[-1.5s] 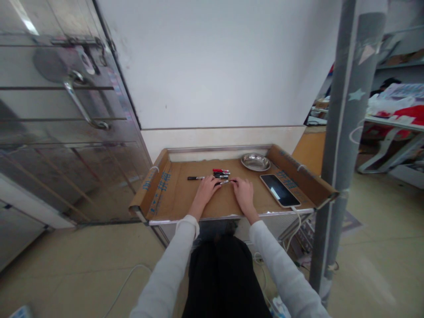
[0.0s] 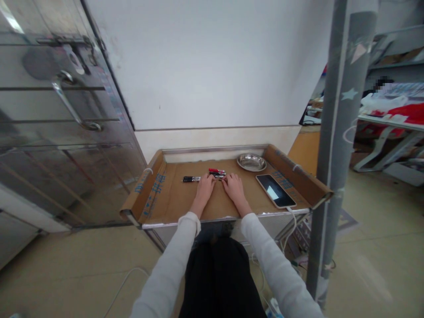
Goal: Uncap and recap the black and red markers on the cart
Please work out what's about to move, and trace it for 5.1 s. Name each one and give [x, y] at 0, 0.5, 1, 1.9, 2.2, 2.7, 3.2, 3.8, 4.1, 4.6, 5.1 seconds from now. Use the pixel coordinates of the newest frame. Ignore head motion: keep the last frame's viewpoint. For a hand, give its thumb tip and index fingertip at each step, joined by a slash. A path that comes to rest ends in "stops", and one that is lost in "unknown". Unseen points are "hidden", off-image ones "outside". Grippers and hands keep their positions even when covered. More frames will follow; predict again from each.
black marker: [218, 177] [218, 177] [220, 178] [218, 177] [218, 177] [218, 181] [213, 178] [187, 181] [192, 181] stops
left hand: [214, 182]/[216, 181] [216, 180]/[216, 181] [217, 180]/[219, 182] [215, 176]/[217, 176] [217, 177]/[219, 176] [219, 182]/[218, 177] [215, 181]/[216, 178] [205, 184]/[206, 180] [213, 181]/[213, 181] stops
right hand: [224, 180]/[224, 180] [223, 180]/[223, 180] [222, 181]/[220, 181] [224, 176]/[222, 176] [222, 178]/[219, 177] [233, 179]/[231, 178] [223, 182]/[220, 169] [223, 179]/[223, 178] [222, 180]/[221, 181] [221, 180]/[218, 179] [220, 182]/[217, 180]

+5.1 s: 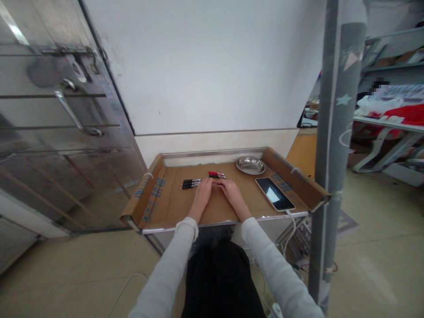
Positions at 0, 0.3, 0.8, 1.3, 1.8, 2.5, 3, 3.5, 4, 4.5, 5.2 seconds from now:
red marker: [217, 174] [217, 174] [217, 174] [217, 174] [217, 174] [217, 174] [216, 174] [219, 177] [219, 176] [222, 183] [185, 192]
black marker: [217, 178] [217, 178] [220, 184] [211, 185] [196, 188] [192, 188] stops
left hand: [212, 184]/[215, 185] [214, 181]/[218, 177] [218, 188]/[219, 185] [212, 188]/[216, 184] [192, 189]/[195, 186] [210, 178]/[211, 176] [216, 179]/[218, 178] [217, 178]/[221, 176] [220, 178]/[221, 176] [222, 185]/[223, 184] [198, 192]/[198, 187]
right hand: [219, 186]/[216, 184] [223, 184]/[219, 182] [230, 185]/[228, 185] [220, 191]/[224, 173] [224, 182]/[220, 176] [223, 181]/[224, 181] [223, 181]/[223, 180] [222, 180]/[218, 180] [230, 186]/[227, 187] [231, 184]/[229, 183] [224, 191]/[223, 183]

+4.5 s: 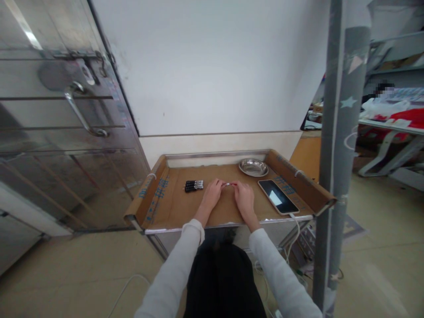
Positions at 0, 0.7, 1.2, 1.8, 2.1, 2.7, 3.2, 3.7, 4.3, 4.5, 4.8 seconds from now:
red marker: [225, 185] [188, 193] [188, 193] [189, 193] [205, 189] [210, 169] [214, 179] stops
left hand: [225, 187]/[226, 185] [200, 193]/[201, 188] [207, 198]/[209, 197] [185, 196]/[181, 194] [198, 190]/[197, 189] [206, 168]/[206, 165] [210, 180]/[213, 177] [214, 183]/[214, 183] [192, 191]/[192, 189] [194, 192]/[194, 191] [200, 191]/[198, 189]
right hand: [234, 186]/[232, 185] [227, 192]/[225, 184] [227, 192]/[226, 186] [228, 189]/[225, 186] [217, 179]/[212, 180] [226, 179]/[222, 178] [215, 188]/[211, 180] [221, 183]/[218, 181] [217, 185]/[215, 184] [209, 185]/[207, 185] [207, 185]/[206, 185]

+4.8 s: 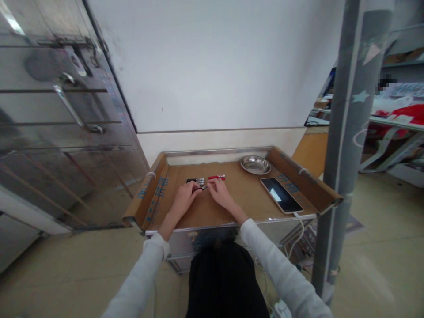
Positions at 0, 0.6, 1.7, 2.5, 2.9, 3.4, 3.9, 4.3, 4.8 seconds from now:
black marker: [198, 183] [198, 183] [198, 183] [198, 186] [212, 181] [217, 182] stops
black marker: [199, 187] [212, 177] [219, 182] stops
left hand: [201, 190]/[200, 188] [208, 171]/[205, 167] [217, 186]/[218, 187] [193, 191]/[193, 189] [213, 181]/[214, 173] [209, 183]/[208, 183] [210, 187]/[213, 185] [214, 187]/[215, 185] [196, 192]/[196, 190]
right hand: [209, 184]/[207, 184] [222, 183]/[218, 181] [223, 187]/[220, 187] [210, 184]/[211, 185] [215, 185]/[215, 183] [228, 185]/[227, 183] [220, 192]/[218, 188] [225, 185]/[224, 185] [221, 185]/[219, 185]

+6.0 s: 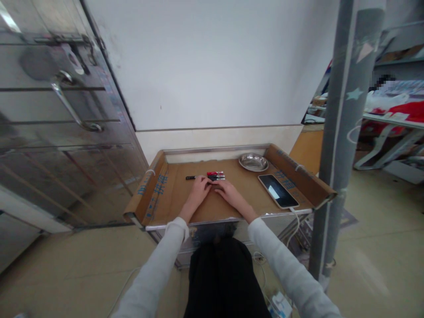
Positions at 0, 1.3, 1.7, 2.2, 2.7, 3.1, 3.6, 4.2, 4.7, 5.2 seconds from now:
black marker: [193, 178] [212, 179] [208, 179] [214, 181] [216, 181] [216, 186] stops
left hand: [209, 186]/[212, 184] [214, 179]/[215, 172] [201, 176]/[199, 171] [211, 178]/[210, 174] [207, 177]/[206, 174] [211, 190]/[211, 188] [213, 194]/[215, 192] [192, 184]/[192, 181] [195, 185]/[196, 182] [215, 189]/[216, 189]
right hand: [216, 189]/[212, 184] [214, 178]/[211, 179] [224, 183]/[220, 181] [226, 184]/[223, 182] [230, 182]/[227, 181] [224, 187]/[225, 184] [223, 193]/[221, 191] [236, 183]/[235, 183] [236, 183]/[235, 183] [225, 188]/[223, 187]

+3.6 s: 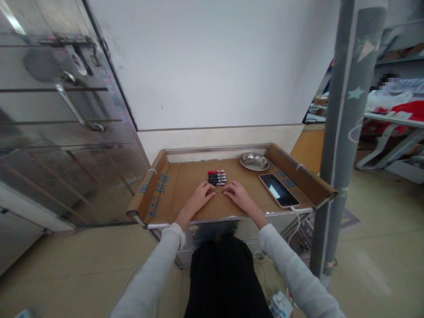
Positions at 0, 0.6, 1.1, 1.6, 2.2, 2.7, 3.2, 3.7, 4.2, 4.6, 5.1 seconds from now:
black marker: [218, 184] [218, 184] [218, 184] [219, 185] [218, 182] [217, 183] [217, 185] [215, 182] [196, 178] stops
left hand: [214, 193]/[215, 191] [193, 183]/[193, 180] [196, 184]/[197, 181] [216, 188]/[217, 188] [216, 185]/[217, 184] [216, 186]/[219, 185] [219, 189]/[217, 184] [216, 184]/[216, 182] [197, 178]/[199, 177] [217, 188]/[216, 188] [217, 187]/[219, 186]
right hand: [224, 192]/[222, 190] [237, 183]/[236, 182] [237, 183]/[235, 182] [225, 187]/[223, 187] [223, 183]/[220, 183] [223, 186]/[219, 185] [231, 182]/[228, 182] [221, 187]/[221, 173] [226, 184]/[222, 182] [226, 185]/[225, 185] [221, 188]/[218, 187]

